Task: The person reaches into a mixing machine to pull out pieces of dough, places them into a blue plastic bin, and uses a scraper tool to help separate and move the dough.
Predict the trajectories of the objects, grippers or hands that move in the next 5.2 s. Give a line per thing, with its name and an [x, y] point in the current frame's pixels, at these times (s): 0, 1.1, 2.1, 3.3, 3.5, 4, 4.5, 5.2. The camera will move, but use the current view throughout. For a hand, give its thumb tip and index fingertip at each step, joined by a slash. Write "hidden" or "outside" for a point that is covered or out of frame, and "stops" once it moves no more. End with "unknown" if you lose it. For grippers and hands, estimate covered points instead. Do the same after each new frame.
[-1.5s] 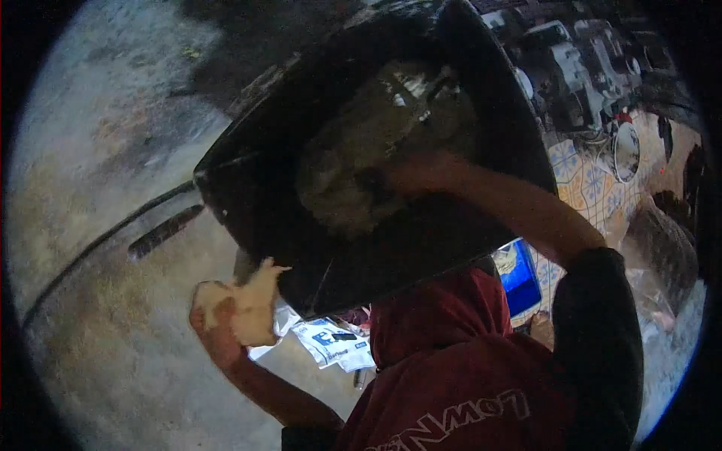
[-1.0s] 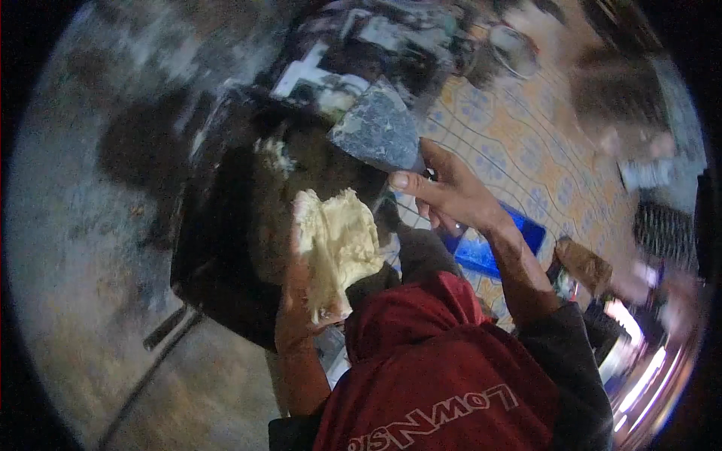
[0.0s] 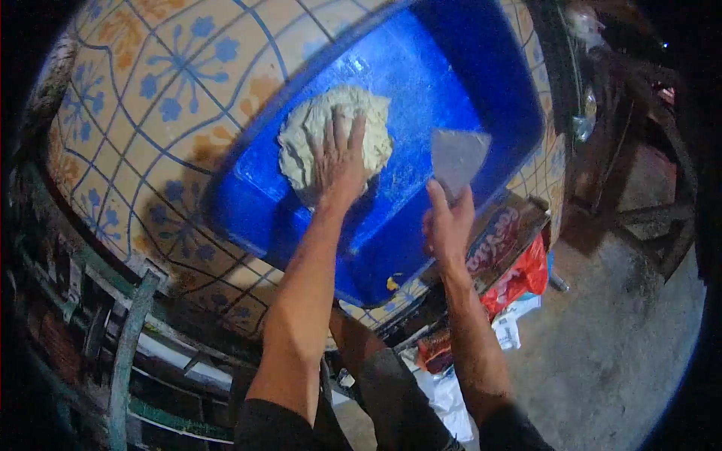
metal dough scraper: [457, 167] [395, 135] hidden outside outside outside outside outside
sticky lump of pale dough: [335, 141] [333, 165] outside hidden hidden hidden hidden hidden
left hand: [369, 158]/[359, 112] [434, 352]/[452, 296] outside outside outside outside outside outside
right hand: [433, 184]/[441, 184] [378, 155]/[389, 142] unknown

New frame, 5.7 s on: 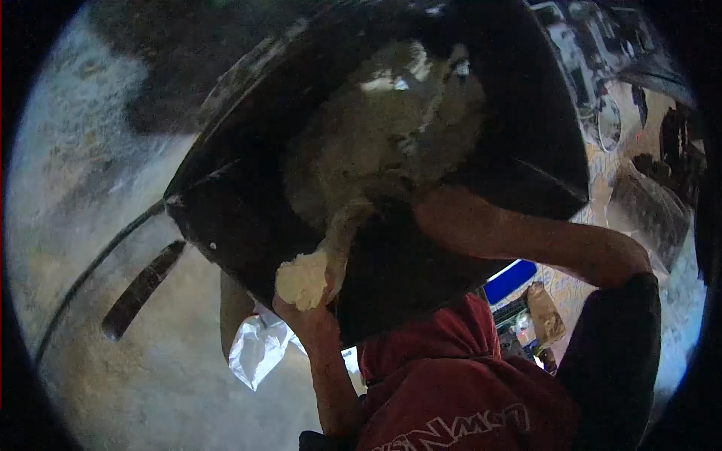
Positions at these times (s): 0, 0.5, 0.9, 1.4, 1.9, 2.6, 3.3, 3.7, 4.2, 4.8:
metal dough scraper: [391, 207] [346, 185] [356, 157] [429, 166] [357, 185] [371, 200] [334, 172] [308, 153] [351, 187] [343, 188]
large lump of pale dough: [306, 278] [369, 247] [330, 181] [319, 190] [309, 209] [284, 263] [319, 223] [313, 214] [306, 205] [288, 220]
left hand: [320, 280]/[298, 269] [401, 280]/[369, 232] [366, 195]/[309, 177] [326, 199]/[305, 188] [325, 220]/[298, 197] [284, 287]/[256, 267] [341, 262]/[302, 220] [342, 192]/[311, 174] [317, 208]/[291, 196] [303, 223]/[267, 208]
right hand: [426, 229]/[400, 203] [358, 200]/[336, 181] [355, 208]/[351, 201] [468, 206]/[456, 187] [380, 200]/[370, 195] [407, 219]/[393, 213] [333, 204]/[338, 189] [316, 193]/[328, 200] [385, 203]/[373, 195] [334, 217]/[322, 197]

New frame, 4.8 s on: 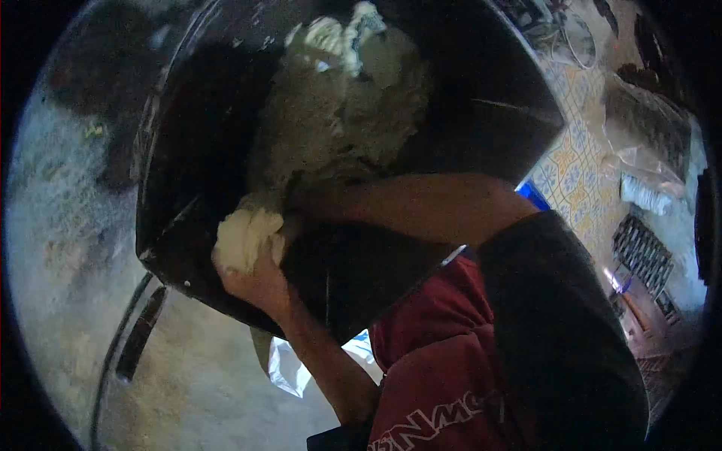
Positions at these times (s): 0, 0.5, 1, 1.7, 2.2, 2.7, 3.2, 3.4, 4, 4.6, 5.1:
metal dough scraper: [302, 187] [287, 193] [305, 175] [337, 146] [289, 206] [282, 211] [397, 127] [605, 109] [506, 270] [447, 258] [463, 261]
large lump of pale dough: [249, 238] [259, 277] [257, 233] [259, 189] [234, 230] [202, 276] [104, 405] hidden [573, 226] [502, 196] [522, 202]
left hand: [264, 236]/[228, 233] [270, 292]/[225, 286] [330, 273]/[244, 239] [258, 198]/[237, 195] [248, 241]/[225, 231] [203, 313]/[175, 292] [142, 442]/[91, 421] unknown
right hand: [310, 217]/[294, 200] [325, 224]/[305, 195] [283, 190]/[282, 179] [373, 166]/[359, 145] [309, 209]/[301, 205] [294, 231]/[280, 223] [481, 157]/[457, 132] [616, 177]/[608, 137] [503, 282]/[500, 282] [447, 269]/[447, 268] [462, 269]/[459, 271]

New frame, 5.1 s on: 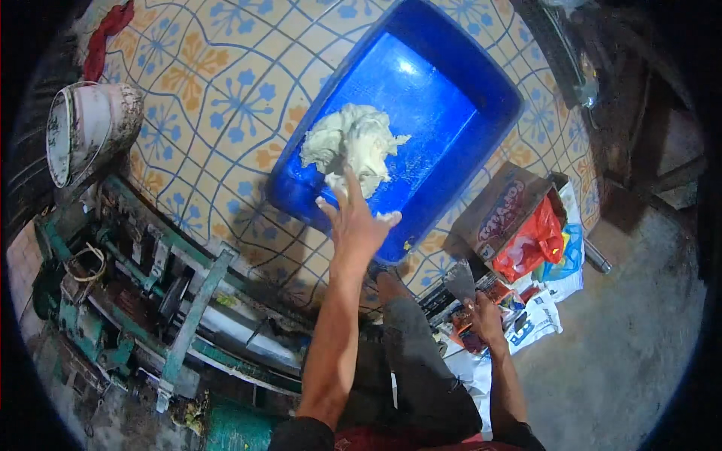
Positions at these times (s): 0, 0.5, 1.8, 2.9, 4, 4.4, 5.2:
metal dough scraper: [463, 284] [460, 263] [193, 406] outside [232, 419] [242, 401] [230, 436]
large lump of pale dough: [367, 147] [366, 135] outside outside hidden hidden hidden
stretchy lump of pale dough: hidden hidden hidden hidden hidden [256, 440] outside
left hand: [392, 222]/[342, 172] [370, 183]/[359, 147] outside/[265, 441] [260, 431]/[253, 420] [252, 432]/[249, 426] [257, 444]/[255, 437] outside
right hand: [465, 307]/[471, 302] [468, 281]/[472, 276] [214, 433]/[212, 418] outside [223, 420]/[221, 416] [241, 405]/[236, 396] outside/[226, 438]

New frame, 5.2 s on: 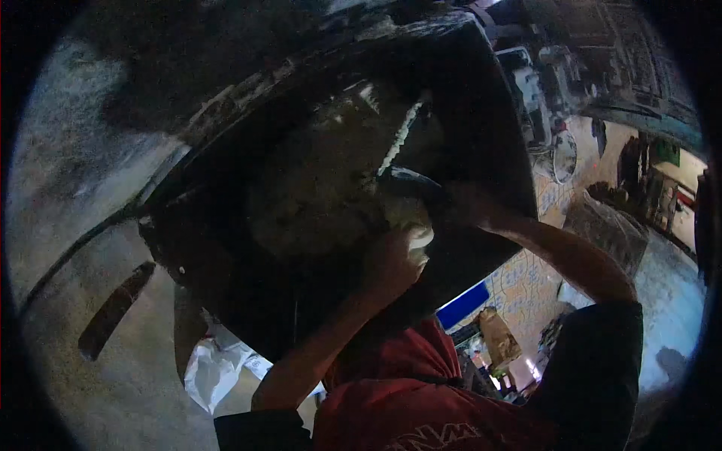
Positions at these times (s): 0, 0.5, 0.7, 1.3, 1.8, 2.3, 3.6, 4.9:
metal dough scraper: [417, 180] [386, 197] [390, 196] [409, 186] [409, 172] hidden hidden [409, 194]
stretchy lump of pale dough: [408, 225] [417, 235] [397, 221] [386, 177] [362, 203] [386, 258] [416, 296] [359, 212]
left hand: [420, 253]/[416, 229] [429, 282]/[418, 232] [407, 276]/[384, 219] [411, 199]/[401, 173] [394, 225]/[385, 199] [392, 285]/[386, 261] [427, 338]/[410, 291] [409, 286]/[362, 227]
right hand: [444, 223]/[434, 192] [406, 216]/[388, 198] [425, 221]/[416, 202] [443, 210]/[450, 180] [421, 178]/[417, 171] [377, 193]/[377, 188] [400, 200]/[401, 194] [421, 256]/[423, 242]

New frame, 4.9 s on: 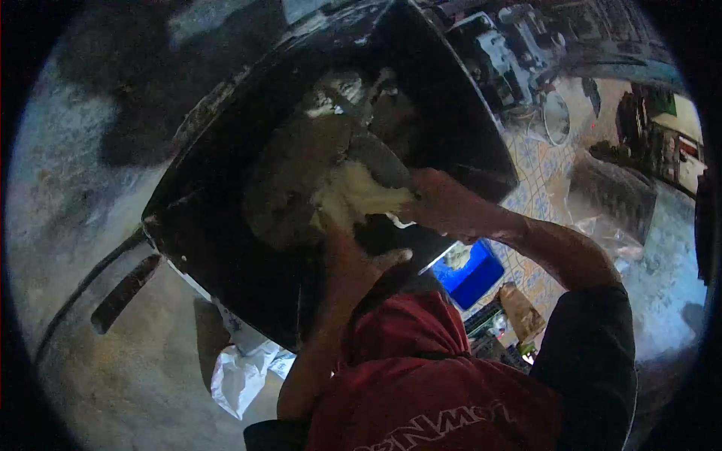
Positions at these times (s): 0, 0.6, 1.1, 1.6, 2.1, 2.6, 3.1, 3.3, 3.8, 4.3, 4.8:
metal dough scraper: [381, 161] [564, 176] [525, 297] [459, 348] [428, 313] [438, 323] [452, 318] [470, 308] [532, 221] [552, 210] [427, 141]
stretchy lump of pale dough: [355, 197] [354, 143] [456, 245] [445, 246] [436, 241] [462, 252] stops
left hand: [400, 254]/[346, 202] [440, 217]/[431, 149] [523, 295]/[534, 257] [467, 273]/[475, 257] [449, 263]/[460, 249] [480, 298]/[492, 283] [535, 360]/[542, 355] [532, 335]/[533, 332] [337, 207]/[322, 192] [320, 120]/[301, 117] [318, 167]/[294, 152]
right hand: [401, 218]/[405, 206] [550, 270]/[522, 223] [525, 313]/[514, 315] [456, 346]/[450, 346] [430, 320]/[423, 323] [437, 329]/[432, 334] [450, 327]/[447, 328] [467, 318]/[464, 321] [532, 241]/[525, 242] [558, 235]/[557, 233] [472, 166]/[468, 154]

